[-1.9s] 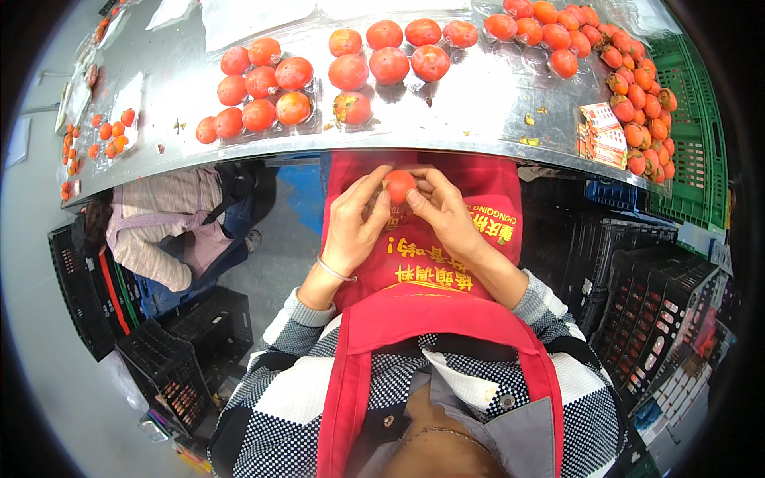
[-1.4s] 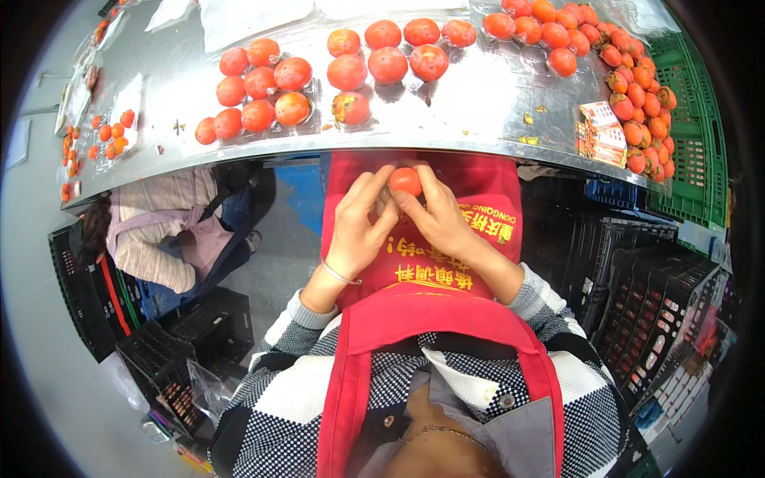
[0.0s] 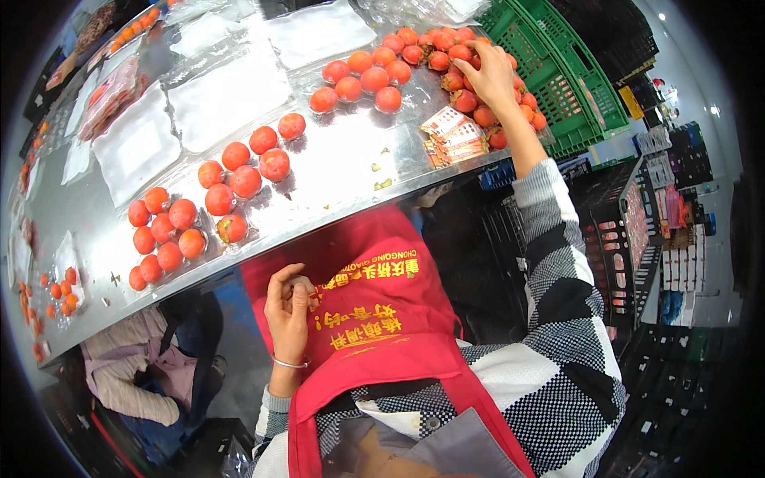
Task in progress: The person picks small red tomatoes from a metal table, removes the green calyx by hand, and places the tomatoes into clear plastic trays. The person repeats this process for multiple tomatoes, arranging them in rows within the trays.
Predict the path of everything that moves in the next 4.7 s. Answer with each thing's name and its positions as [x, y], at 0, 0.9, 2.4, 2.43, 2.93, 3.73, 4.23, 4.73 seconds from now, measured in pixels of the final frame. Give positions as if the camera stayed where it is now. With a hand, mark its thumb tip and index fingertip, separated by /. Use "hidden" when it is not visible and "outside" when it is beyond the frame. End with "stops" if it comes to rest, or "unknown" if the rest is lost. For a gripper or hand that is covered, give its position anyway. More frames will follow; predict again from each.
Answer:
small red tomato: [274, 165] [277, 166] [309, 266] [309, 266] [309, 271] [309, 274] stops
left hand: [301, 283]/[299, 266] [300, 281]/[301, 269] [287, 269]/[299, 255] [287, 269]/[298, 255] [293, 270]/[303, 263] [299, 278]/[294, 266] [303, 283]/[293, 277] [286, 281]/[284, 268]
right hand: [456, 60]/[468, 44] [291, 175]/[267, 155] [315, 275]/[304, 252] [315, 272]/[304, 252] [315, 285]/[306, 259] [313, 292]/[304, 261] [316, 292]/[306, 263] [321, 270]/[302, 268]

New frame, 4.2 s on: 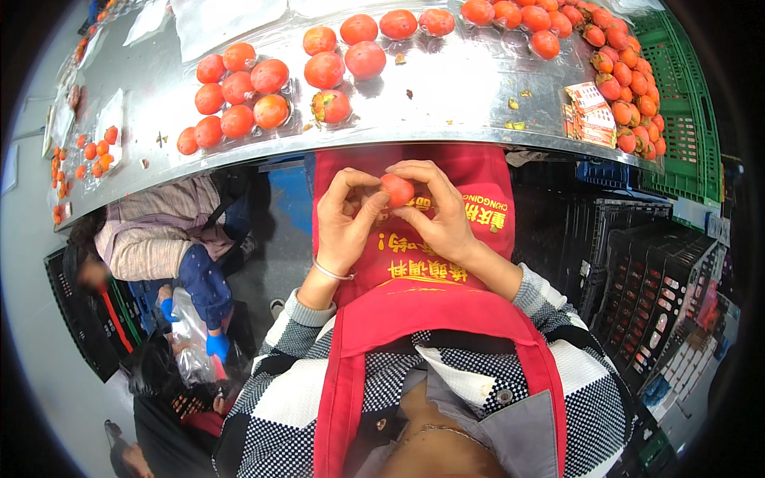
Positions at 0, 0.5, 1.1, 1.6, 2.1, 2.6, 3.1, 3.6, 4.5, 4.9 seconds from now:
small red tomato: [397, 190] [394, 191] [401, 197] [399, 194] [404, 192] [400, 196] [405, 193] [408, 193] [562, 123] [569, 107]
left hand: [385, 195]/[376, 184] [368, 186]/[370, 170] [402, 219]/[399, 175] [401, 212]/[391, 176] [390, 199]/[385, 175] [387, 187]/[384, 186] [392, 189]/[396, 174] [400, 196]/[401, 173] [402, 205]/[392, 163] [400, 204]/[391, 165]
right hand: [394, 209]/[397, 174] [411, 188]/[388, 177] [407, 183]/[391, 181] [410, 180]/[394, 171] [413, 178]/[393, 182] [417, 175]/[391, 202] [420, 169]/[394, 200] [426, 169]/[395, 195] [543, 139]/[574, 107] [555, 121]/[579, 95]

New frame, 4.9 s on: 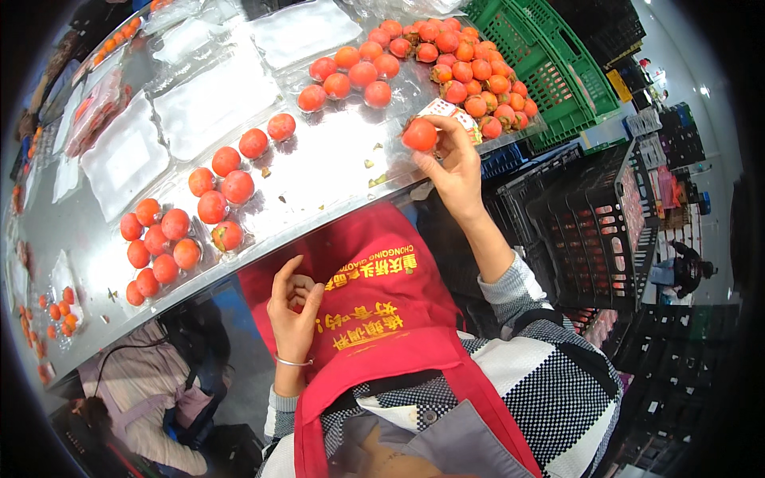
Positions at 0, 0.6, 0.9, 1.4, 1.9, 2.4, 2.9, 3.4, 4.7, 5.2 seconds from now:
small red tomato: [420, 135] [404, 83] stops
small red tomato: [253, 143] [253, 143] [253, 143] [253, 143] [255, 140] [279, 205] [313, 259] [315, 263] [502, 91] [488, 95]
left hand: [320, 287]/[299, 258] [324, 287]/[309, 261] [329, 285]/[319, 263] [335, 286]/[327, 265] [326, 283]/[317, 263] [262, 267]/[277, 243] [294, 266]/[305, 244] [305, 266]/[309, 247] [297, 277]/[299, 258] [313, 280]/[312, 259]
right hand: [413, 154]/[424, 120] [398, 91]/[411, 74] [398, 91]/[411, 75] [329, 104]/[323, 77] [265, 152]/[253, 131] [293, 215]/[278, 186] [321, 267]/[311, 242] [325, 276]/[314, 245] [488, 96]/[507, 85] [384, 110]/[362, 93]

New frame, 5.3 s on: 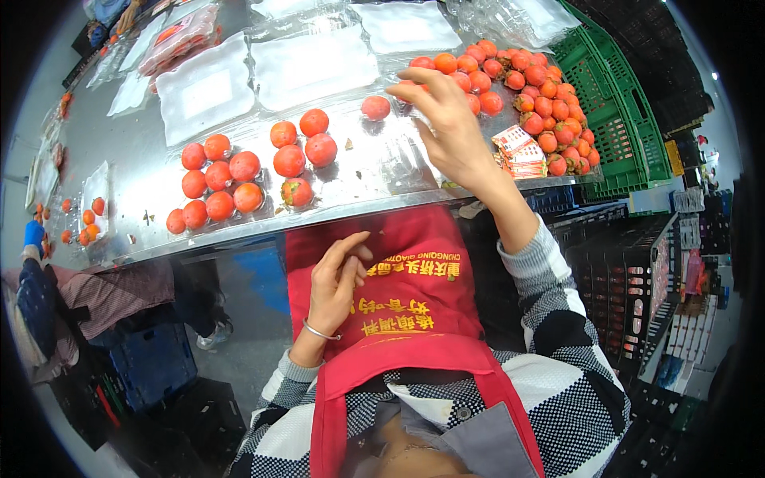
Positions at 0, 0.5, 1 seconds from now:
small red tomato: [375, 108] [387, 102] [377, 246]
left hand: [359, 261]/[365, 236] [360, 258]/[361, 234] [349, 238]/[375, 232]
right hand: [422, 117]/[402, 91] [391, 115]/[389, 95] [382, 260]/[377, 231]

